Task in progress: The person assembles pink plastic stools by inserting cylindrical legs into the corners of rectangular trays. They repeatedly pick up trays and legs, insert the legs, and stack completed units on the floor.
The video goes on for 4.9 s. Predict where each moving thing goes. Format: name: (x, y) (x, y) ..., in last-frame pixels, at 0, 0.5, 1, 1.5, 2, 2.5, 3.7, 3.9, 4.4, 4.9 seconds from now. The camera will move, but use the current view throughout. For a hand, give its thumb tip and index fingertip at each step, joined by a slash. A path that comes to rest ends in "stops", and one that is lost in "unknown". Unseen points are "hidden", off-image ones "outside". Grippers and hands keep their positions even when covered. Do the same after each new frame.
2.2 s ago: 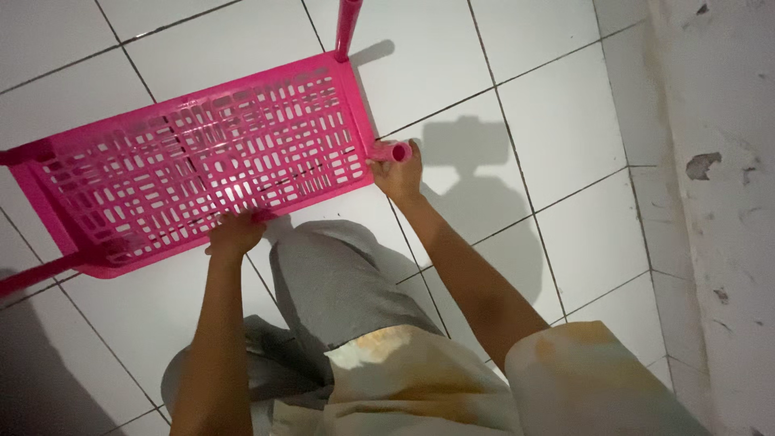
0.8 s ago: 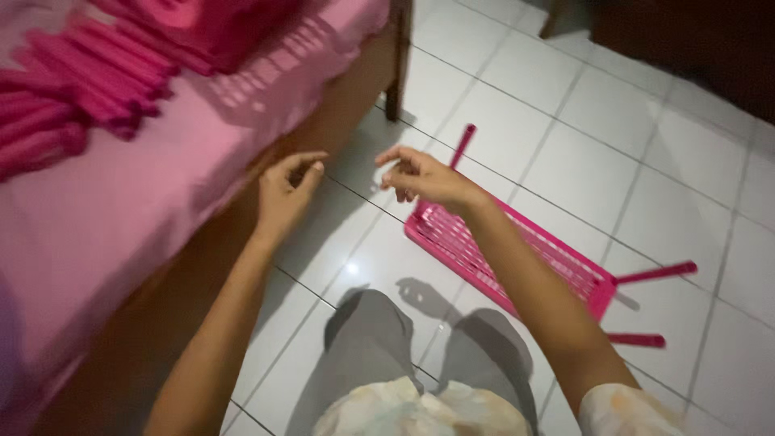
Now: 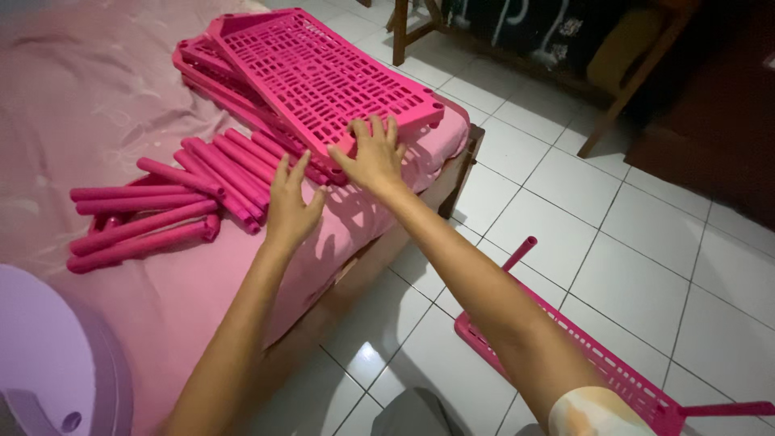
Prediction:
pink tray with four legs: (574, 357) (574, 357) (574, 357) (574, 357) (574, 357) (576, 355) (567, 315) stops
pink slotted tray: (325, 75) (330, 83) (357, 102) (526, 232) (570, 260) (598, 275) (576, 261) (573, 261) (566, 265) (563, 266)
left hand: (324, 190)/(305, 151) (318, 182)/(312, 166) (377, 205)/(406, 191) (565, 357)/(572, 318) (614, 365)/(617, 350) (624, 383)/(624, 367) (581, 369)/(584, 348) (582, 367)/(583, 346) (582, 369)/(584, 358) (579, 373)/(577, 360)
right hand: (330, 154)/(353, 132) (322, 158)/(350, 138) (434, 264)/(466, 241) (602, 422)/(633, 375) outside (670, 422)/(653, 411) (650, 355)/(666, 333) (662, 351)/(672, 330) (663, 345)/(672, 327) (658, 348)/(664, 329)

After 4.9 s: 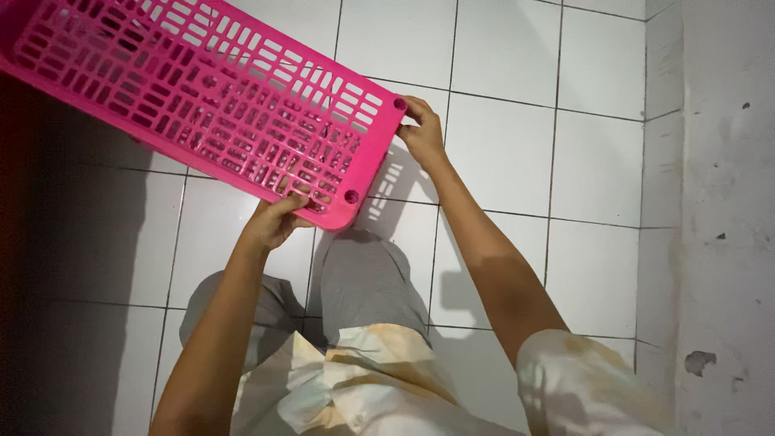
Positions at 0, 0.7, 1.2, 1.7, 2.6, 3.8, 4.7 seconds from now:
pink tray with four legs: (258, 139) (258, 139) (258, 139) (258, 139) (291, 144) (261, 144) (261, 144)
pink slotted tray: (208, 82) (216, 88) (216, 93) (214, 95) (274, 96) (344, 119) (362, 122)
left hand: (303, 198)/(309, 180) (308, 195)/(315, 194) (310, 199)/(317, 199) (312, 202)/(316, 201) (236, 206)/(219, 193) (222, 185)/(200, 155) (239, 193)/(229, 175)
right hand: (391, 124)/(392, 99) (353, 222)/(352, 194) (358, 213)/(353, 191) (363, 201)/(354, 190) (439, 166)/(454, 128) (240, 212)/(212, 175) (273, 211)/(245, 198)

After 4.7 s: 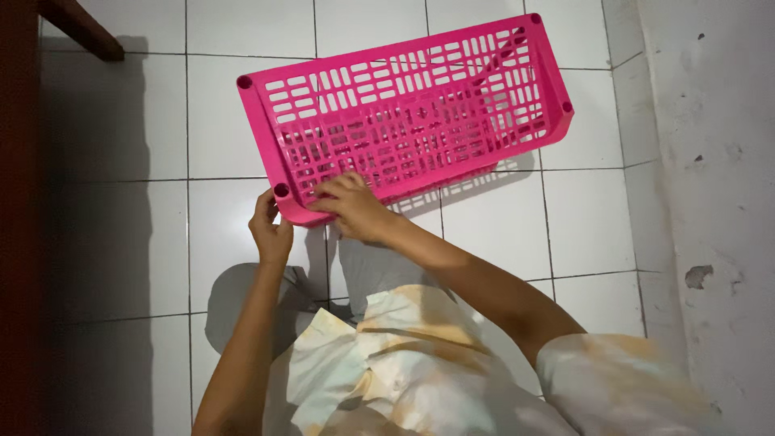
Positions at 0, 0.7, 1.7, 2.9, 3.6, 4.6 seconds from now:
pink slotted tray: (414, 116) (418, 123) (429, 120) (444, 127) (443, 125) (431, 114)
left hand: (291, 204)/(280, 187) (288, 216)/(278, 193) (280, 173)/(259, 149) (279, 140)/(270, 119) (288, 139)/(272, 123) (325, 238)/(306, 210)
right hand: (337, 217)/(311, 207) (328, 231)/(312, 217) (284, 174)/(267, 123) (291, 189)/(279, 147) (292, 188)/(280, 148) (330, 242)/(319, 211)

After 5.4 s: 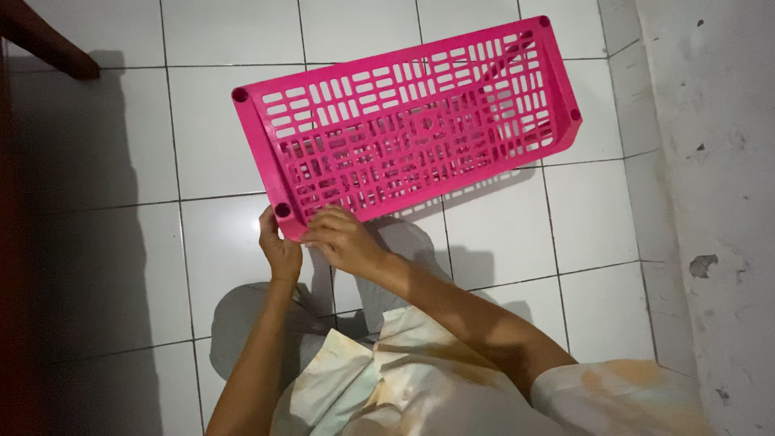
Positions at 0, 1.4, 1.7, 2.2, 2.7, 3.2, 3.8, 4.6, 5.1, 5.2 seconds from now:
pink tray with four legs: (387, 155) (387, 155) (358, 181) (338, 178) (325, 223) stops
pink slotted tray: (418, 124) (404, 132) (353, 144) (325, 131) (339, 161) stops
left hand: (294, 219)/(279, 204) (266, 201)/(268, 197) (185, 192)/(181, 192) (218, 185)/(178, 159) (168, 204)/(103, 160) outside outside outside outside outside
right hand: (310, 245)/(305, 238) (419, 180)/(416, 157) (497, 167)/(527, 136) (473, 170)/(503, 146) (391, 152)/(411, 103) outside outside outside outside outside

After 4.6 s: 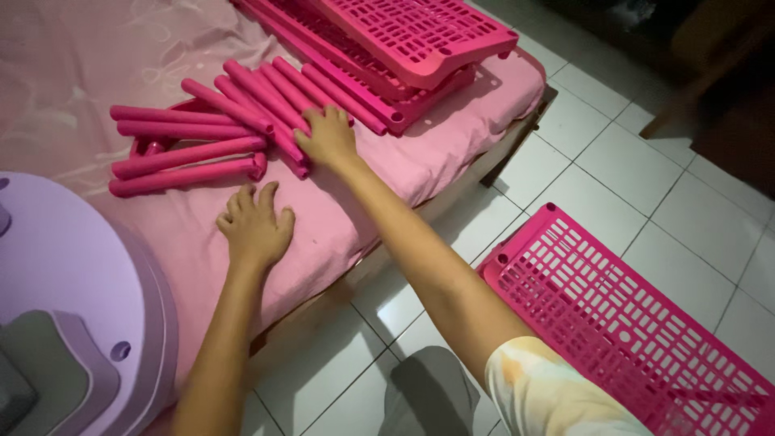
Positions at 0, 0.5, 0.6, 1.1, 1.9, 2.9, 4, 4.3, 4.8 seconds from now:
bunch of pink tubes: (281, 97) (285, 105) (290, 105) (310, 124) (231, 214) (221, 221) (527, 238) (553, 222) (561, 201)
pink tube leg: (266, 117) (266, 117) (266, 117) (266, 117) (266, 117) (289, 148) (636, 203) (685, 216) (627, 186)
left hand: (289, 213)/(272, 186) (291, 217)/(274, 189) (290, 216)/(274, 189) (284, 215)/(268, 189) (258, 206)/(267, 204) (238, 219)/(250, 219) (489, 254)/(477, 217) (519, 239)/(503, 208) (526, 219)/(512, 203)
right hand: (294, 137)/(305, 112) (319, 151)/(304, 113) (320, 157)/(307, 119) (336, 173)/(333, 133) (292, 224)/(295, 178) (313, 174)/(310, 174) (561, 247)/(562, 235) (611, 227)/(606, 229) (564, 195)/(571, 187)

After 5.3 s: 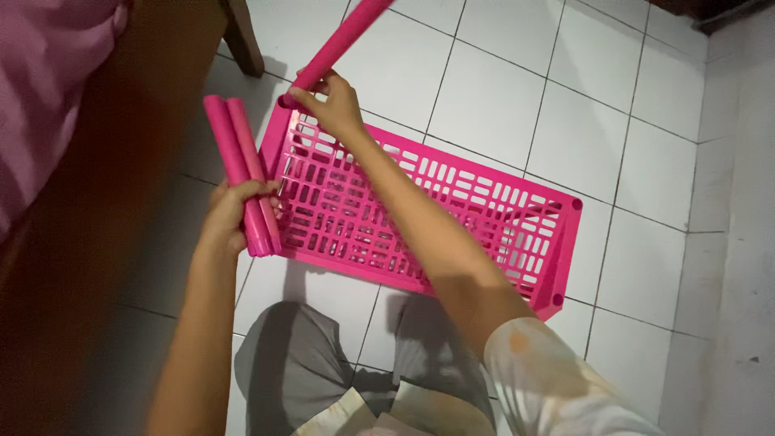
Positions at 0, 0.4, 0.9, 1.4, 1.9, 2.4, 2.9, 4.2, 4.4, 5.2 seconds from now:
bunch of pink tubes: (245, 176) (247, 177) (250, 178) (251, 180) (236, 188) (172, 216) (209, 225) (213, 226) (202, 233) (359, 220)
pink tube leg: (339, 42) (326, 42) (284, 51) (275, 46) (263, 64) stops
pink tube leg: hidden hidden hidden hidden hidden (253, 177) (306, 157) (227, 182) (225, 179) (195, 161)
left hand: (269, 187)/(262, 175) (267, 190)/(264, 173) (268, 190)/(266, 177) (269, 192)/(267, 176) (261, 199)/(267, 186) (212, 236)/(190, 211) (242, 222)/(220, 216) (246, 226)/(225, 219) (236, 233)/(206, 222) (386, 235)/(361, 224)
right hand: (291, 92)/(302, 74) (287, 98)/(295, 81) (286, 111)/(292, 89) (281, 109)/(292, 88) (277, 167)/(288, 169) (272, 224)/(269, 205) (266, 193)/(272, 166) (239, 216)/(245, 192) (240, 216)/(247, 189) (378, 302)/(378, 258)

